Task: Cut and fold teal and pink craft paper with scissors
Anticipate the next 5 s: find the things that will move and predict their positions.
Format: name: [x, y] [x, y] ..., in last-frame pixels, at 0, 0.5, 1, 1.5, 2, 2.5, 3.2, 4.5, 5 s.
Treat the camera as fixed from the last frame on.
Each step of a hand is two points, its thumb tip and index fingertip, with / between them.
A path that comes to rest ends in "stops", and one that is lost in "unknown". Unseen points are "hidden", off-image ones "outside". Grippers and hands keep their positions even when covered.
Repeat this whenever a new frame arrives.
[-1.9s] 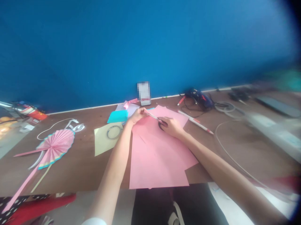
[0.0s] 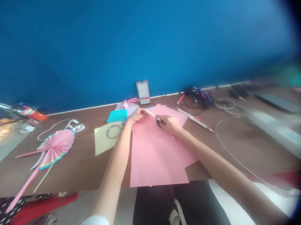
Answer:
black-handled scissors: [157, 118] [157, 118] [157, 118] [157, 118] [157, 118] [157, 118] [163, 114] [172, 110] [167, 114]
small pink paper sheet: [150, 128] [150, 127] [151, 127] [151, 128] [151, 127] [151, 128] [153, 126] [154, 119] [153, 123]
left hand: [149, 115]/[149, 114] [150, 116]/[151, 114] [150, 116]/[149, 115] [149, 115]/[150, 114] [149, 115]/[150, 114] [149, 116]/[150, 114] [148, 112]/[146, 113] [143, 106]/[141, 109] [146, 110]/[146, 110]
right hand: [161, 122]/[157, 119] [161, 122]/[157, 118] [161, 121]/[156, 118] [161, 122]/[159, 123] [161, 122]/[159, 122] [161, 122]/[157, 121] [164, 117]/[162, 114] [173, 114]/[171, 111] [170, 119]/[165, 114]

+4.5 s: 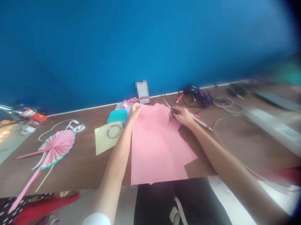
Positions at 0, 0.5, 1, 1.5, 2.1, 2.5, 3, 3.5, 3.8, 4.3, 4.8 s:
black-handled scissors: [172, 109] [167, 113] [165, 115] [165, 116] [165, 116] [165, 117] [165, 117] [165, 116] [165, 116] [166, 115] [173, 109]
left hand: [143, 105]/[140, 108] [146, 110]/[145, 109] stops
right hand: [172, 113]/[170, 110] [170, 118]/[165, 113] [169, 120]/[164, 115] [169, 121]/[164, 116] [169, 120]/[164, 116] [170, 120]/[164, 117] [170, 120]/[164, 117] [171, 119]/[164, 116] [170, 119]/[164, 116] [170, 118]/[166, 115] [172, 112]/[172, 108]

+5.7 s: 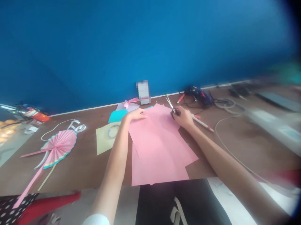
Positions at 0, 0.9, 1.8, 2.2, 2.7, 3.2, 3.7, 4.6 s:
black-handled scissors: [173, 109] [169, 112] [164, 117] [164, 117] [164, 117] [165, 115] [168, 113] [181, 109]
small pink paper sheet: [148, 133] [152, 124] [150, 124] [150, 124] [150, 124] [150, 123] [152, 128] [158, 115]
left hand: [147, 117]/[145, 117] [144, 111]/[144, 111] [143, 110]/[145, 110] [142, 110]/[144, 111] [142, 110]/[143, 111] [146, 111]/[148, 108] [155, 118]/[156, 117] [140, 110]/[145, 114]
right hand: [174, 113]/[174, 109] [171, 116]/[167, 112] [169, 121]/[165, 118] [169, 120]/[165, 118] [170, 119]/[164, 116] [170, 119]/[165, 115] [169, 118]/[166, 114] [178, 108]/[179, 104]

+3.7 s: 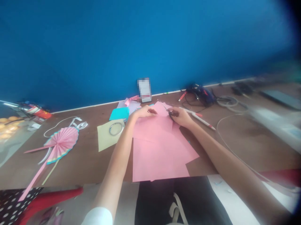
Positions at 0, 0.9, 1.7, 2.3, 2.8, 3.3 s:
black-handled scissors: [169, 111] [182, 107] [172, 109] [180, 108] [175, 110] [173, 112]
small pink paper sheet: [153, 126] [159, 113] [158, 115] [161, 103] [149, 102] hidden
left hand: [156, 116]/[157, 114] [141, 107]/[146, 112] [150, 113]/[146, 116] [151, 105]/[152, 113] [148, 109]/[147, 107] unknown
right hand: [170, 116]/[167, 112] [179, 105]/[181, 102] [173, 113]/[172, 108] [179, 109]/[180, 102] [173, 110]/[172, 106] [172, 116]/[170, 112]

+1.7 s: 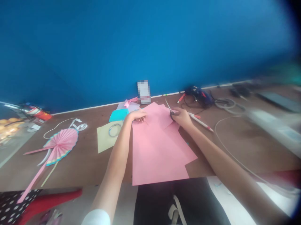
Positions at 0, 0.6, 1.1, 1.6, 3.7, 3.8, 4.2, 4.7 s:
black-handled scissors: [171, 111] [179, 110] [174, 112] [172, 114] [172, 115] stops
small pink paper sheet: [158, 117] [160, 105] [148, 103] hidden [146, 104] [146, 104] [147, 104] [148, 104]
left hand: [149, 115]/[146, 117] [150, 107]/[152, 115] [147, 111]/[146, 109] unknown
right hand: [172, 115]/[171, 110] [178, 111]/[179, 104] [172, 112]/[171, 108] [171, 118]/[169, 113] stops

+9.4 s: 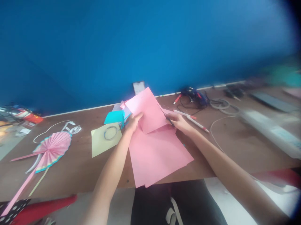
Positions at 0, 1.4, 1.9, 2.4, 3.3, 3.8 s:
small pink paper sheet: [147, 111] [149, 112] [150, 113] [151, 115] [153, 119] [153, 118]

